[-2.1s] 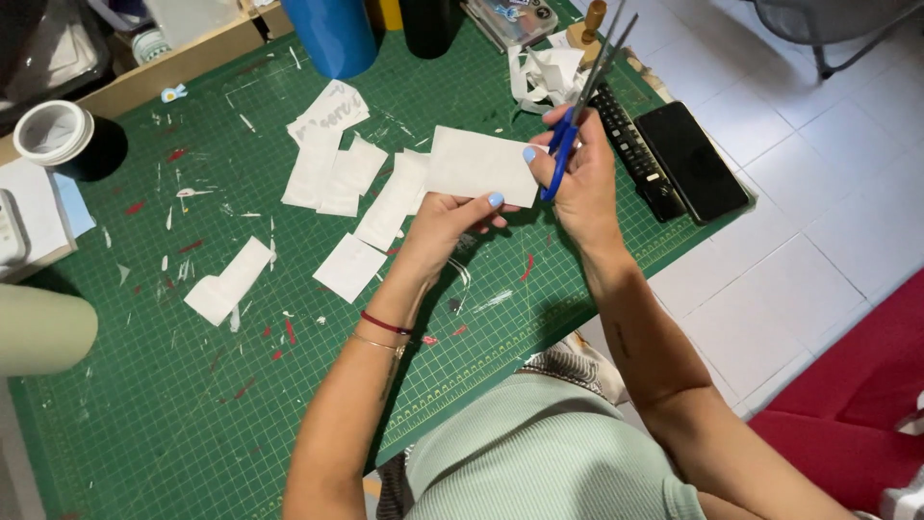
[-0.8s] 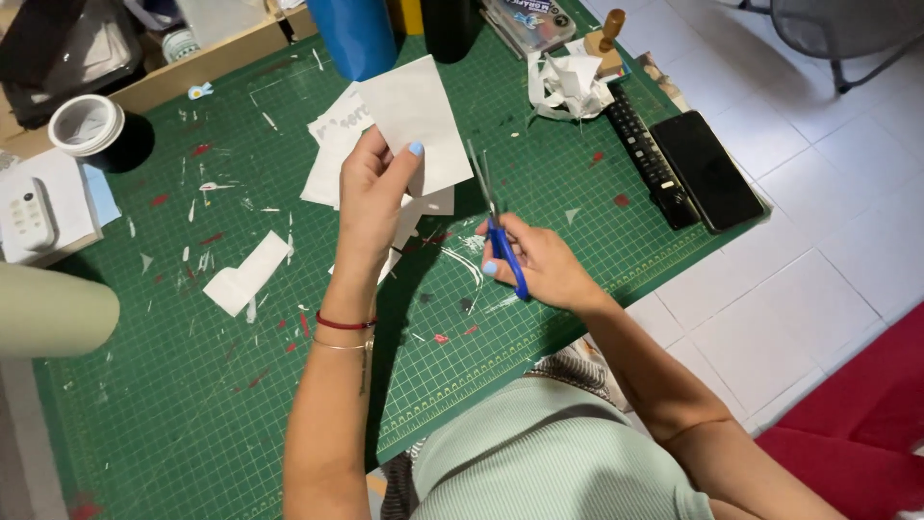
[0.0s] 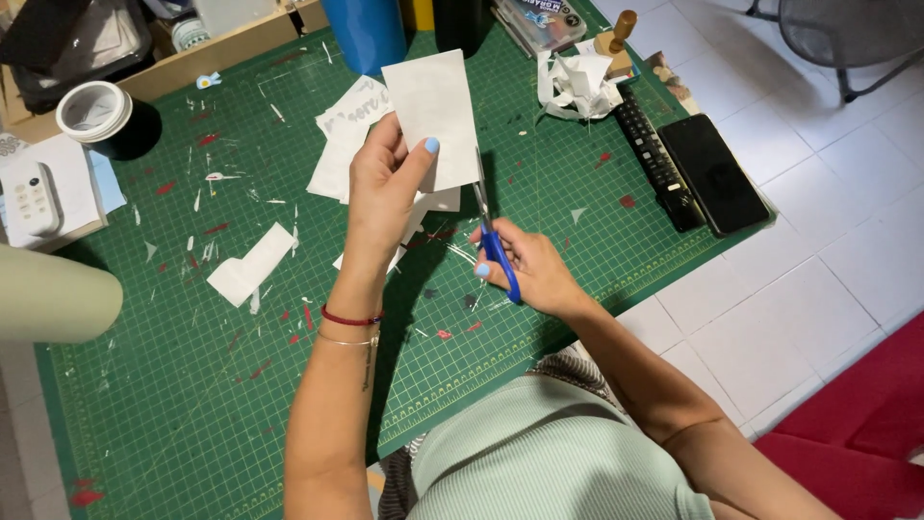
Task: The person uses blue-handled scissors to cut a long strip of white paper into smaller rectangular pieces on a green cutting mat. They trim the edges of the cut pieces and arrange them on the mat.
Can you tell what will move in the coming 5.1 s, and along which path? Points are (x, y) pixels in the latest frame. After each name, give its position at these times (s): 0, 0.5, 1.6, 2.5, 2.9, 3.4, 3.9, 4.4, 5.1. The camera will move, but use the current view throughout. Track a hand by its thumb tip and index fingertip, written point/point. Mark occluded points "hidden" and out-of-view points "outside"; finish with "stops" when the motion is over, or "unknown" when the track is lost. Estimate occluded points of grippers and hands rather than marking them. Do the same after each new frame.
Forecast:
blue-handled scissors: (488, 230) (494, 226) (498, 223) (522, 210) (538, 212) (546, 198) (581, 140) (572, 149) (573, 175)
wide white paper rectangle: (433, 121) (440, 125) (444, 125) (485, 151) (503, 164) (513, 176) (465, 158) (389, 119) (251, 143)
left hand: (424, 146)/(424, 114) (436, 148)/(435, 112) (437, 151)/(433, 116) (482, 173)/(480, 135) (503, 186)/(502, 148) (512, 196)/(512, 158) (460, 172)/(462, 151) (400, 144)/(386, 128) (250, 161)/(262, 155)
right hand: (474, 269)/(474, 241) (476, 261)/(477, 236) (476, 260)/(483, 247) (493, 238)/(501, 233) (506, 229)/(515, 227) (520, 223)/(527, 222) (574, 145)/(556, 158) (561, 160)/(552, 170) (591, 210)/(589, 143)

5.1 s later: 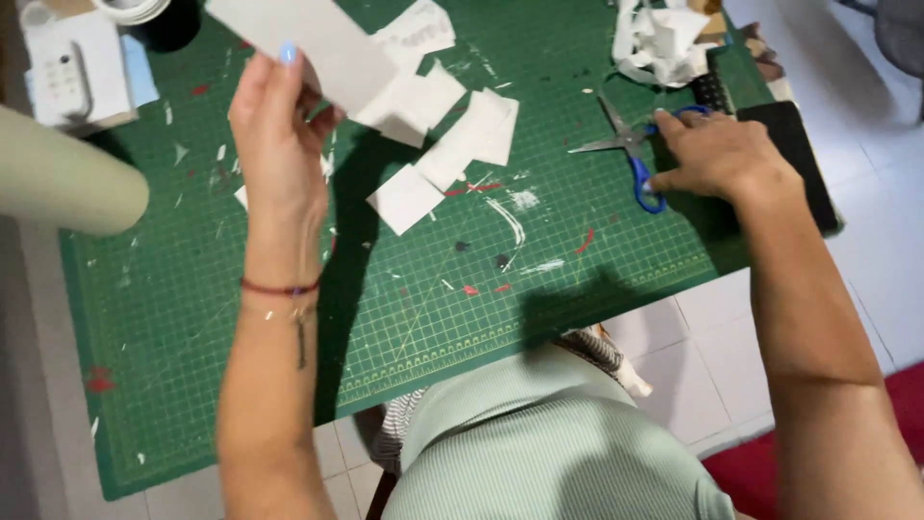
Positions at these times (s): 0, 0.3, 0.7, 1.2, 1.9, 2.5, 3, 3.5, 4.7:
wide white paper rectangle: (303, 40) (447, 242) (481, 308) (462, 299) (449, 283) stops
L-shaped white paper piece: (281, 187) (281, 187) (281, 187) (281, 187) (281, 187) (281, 187) (281, 187) (286, 201) (581, 111)
left hand: (302, 59)/(315, 55) (432, 258)/(442, 246) (442, 301)/(449, 294) (387, 290)/(396, 291) (302, 258)/(268, 226) (285, 257)/(264, 237) (259, 235)/(247, 214) (253, 223)/(248, 212) (575, 111)/(579, 87)
right hand: (647, 183)/(661, 109) (523, 236)/(510, 201) (469, 306)/(490, 313) (476, 290)/(479, 297) (333, 203)/(322, 181) (308, 198)/(301, 171) (339, 149)/(319, 143) (318, 164)/(318, 164) (671, 178)/(679, 139)

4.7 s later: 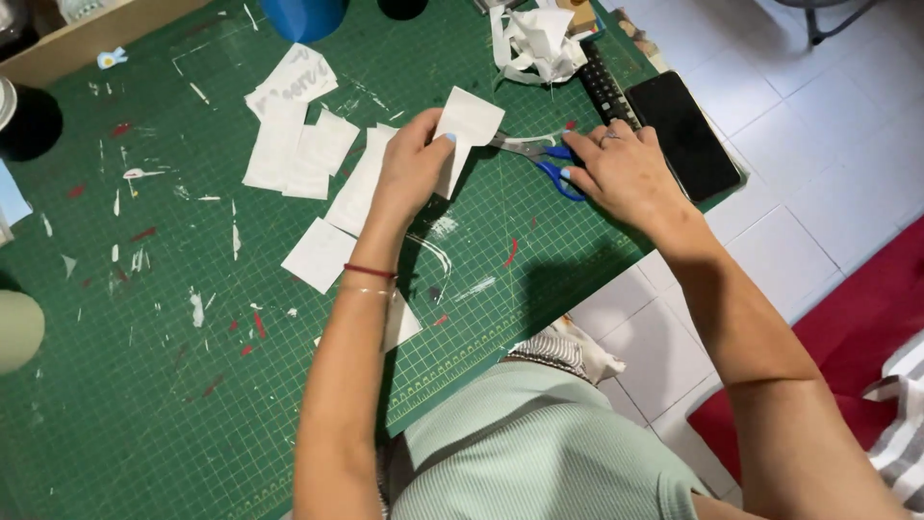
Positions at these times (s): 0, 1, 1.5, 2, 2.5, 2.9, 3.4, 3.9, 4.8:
blue-handled scissors: (540, 150) (566, 159) (551, 154) (553, 158) (551, 158) (547, 143) (538, 141) stops
L-shaped white paper piece: (462, 136) (463, 123) (478, 129) (483, 128) (497, 141) (469, 136) (445, 222) (403, 363) (359, 337)
left hand: (454, 139)/(454, 113) (447, 126)/(451, 89) (464, 132)/(471, 93) (464, 135)/(473, 96) (483, 149)/(492, 111) (454, 135)/(454, 117) (427, 231)/(431, 212) (383, 337)/(391, 339) (317, 360)/(321, 383)
right hand: (569, 178)/(567, 138) (563, 195)/(569, 178) (557, 184)/(554, 176) (558, 194)/(555, 180) (552, 194)/(551, 182) (565, 177)/(581, 142) (460, 211)/(462, 199) (418, 334)/(430, 330) (388, 331)/(396, 330)

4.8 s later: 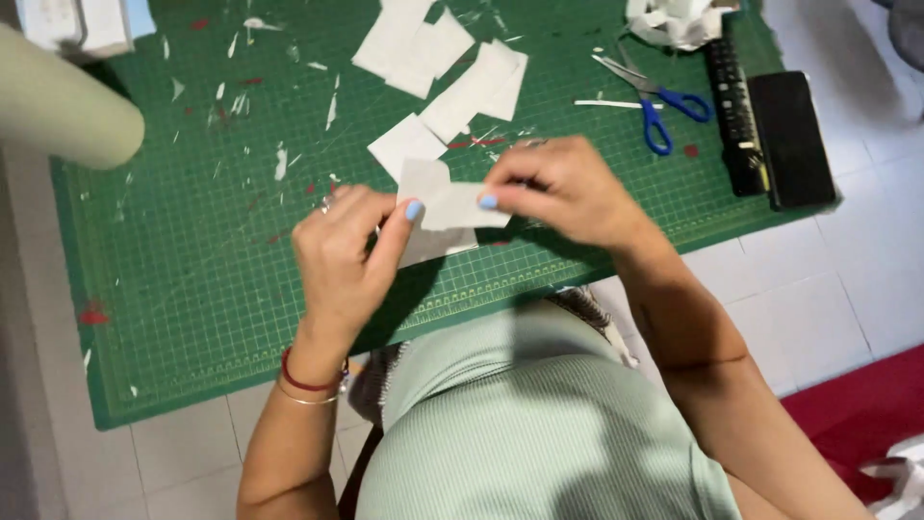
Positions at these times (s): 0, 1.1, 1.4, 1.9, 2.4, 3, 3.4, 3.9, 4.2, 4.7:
L-shaped white paper piece: (446, 199) (418, 225) (428, 231) stops
long white paper strip: (468, 92) (468, 92) (468, 92) (468, 92) (468, 92) (467, 71) (513, 30) (518, 108) (549, 155) (537, 138)
left hand: (410, 200)/(405, 225) (404, 280)/(400, 252) (407, 277)/(402, 253) (393, 277)/(394, 255) (386, 262)/(390, 245) (395, 223)/(404, 203) (458, 104)/(443, 32) (499, 106)/(497, 88) (558, 138)/(549, 145) (554, 86)/(577, 62)
right hand: (479, 196)/(484, 200) (446, 278)/(444, 228) (438, 268)/(441, 227) (444, 271)/(438, 233) (472, 118)/(466, 94) (515, 27)/(517, 28) (576, 35)/(588, 24) (571, 120)/(574, 65) (607, 151)/(602, 117) (676, 125)/(682, 101)

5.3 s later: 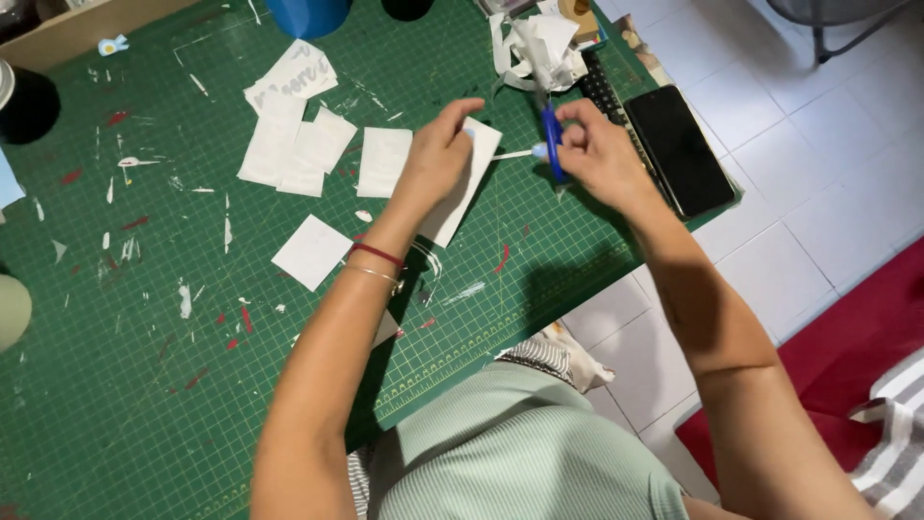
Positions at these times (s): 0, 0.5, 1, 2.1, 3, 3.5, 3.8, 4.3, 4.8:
blue-handled scissors: (549, 113) (565, 106) (543, 161) (554, 158) (546, 145) stops
long white paper strip: (463, 183) (483, 156) (474, 140) (491, 136) (440, 176) (357, 343) (342, 380) (314, 374) (304, 377)
left hand: (465, 137)/(482, 104) (484, 141)/(480, 152) (471, 126)/(474, 134) (490, 123)/(491, 134) (455, 158)/(458, 161) (379, 287)/(389, 285) (323, 346)/(326, 337) (301, 352)/(280, 355) (353, 410)/(317, 365)
right hand: (542, 159)/(550, 129) (539, 142)/(546, 129) (547, 196)/(539, 185) (554, 195)/(545, 186) (554, 182)/(565, 136) (400, 267)/(419, 282) (405, 302)/(421, 324) (365, 323)/(399, 316) (353, 415)/(336, 356)

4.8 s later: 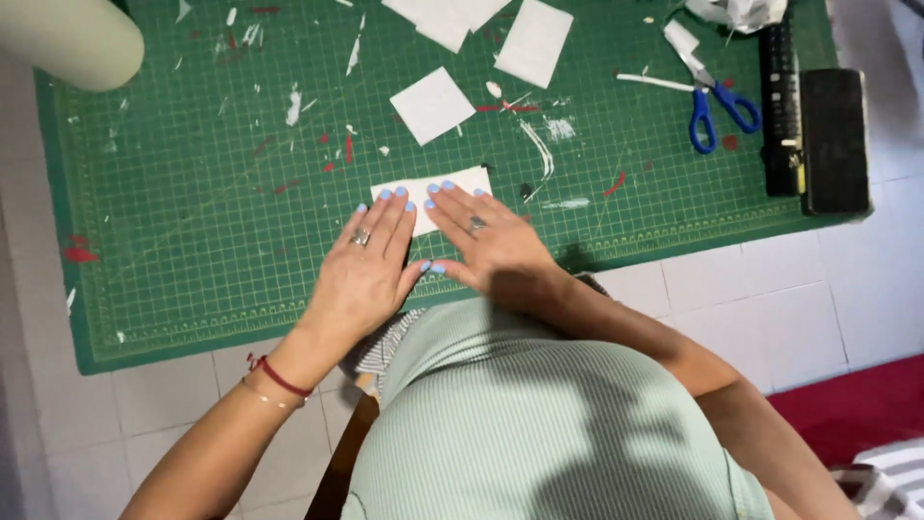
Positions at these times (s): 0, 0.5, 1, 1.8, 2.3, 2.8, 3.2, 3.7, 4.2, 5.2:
long white paper strip: (430, 198) (455, 202) stops
short white paper rectangle: (534, 42) (534, 42) (534, 42) (583, 54) (554, 89) (518, 136) (531, 174) (542, 182) (562, 177) (552, 177)
left hand: (431, 266)/(413, 210) (417, 269)/(391, 219) (402, 247)/(389, 211) (521, 109)/(500, 51) (513, 110)/(518, 101) (469, 148)/(478, 147) (450, 191)/(462, 190) (468, 220)/(472, 209) (534, 211)/(530, 184) (533, 212)/(526, 184)
right hand: (431, 270)/(431, 210) (475, 245)/(477, 195) (578, 49)/(570, 47) (637, 62)/(640, 61) (610, 100)/(626, 77) (557, 147)/(559, 173) (574, 175)/(573, 202) (587, 182)/(598, 203) (520, 238)/(533, 185) (534, 214)/(550, 159)

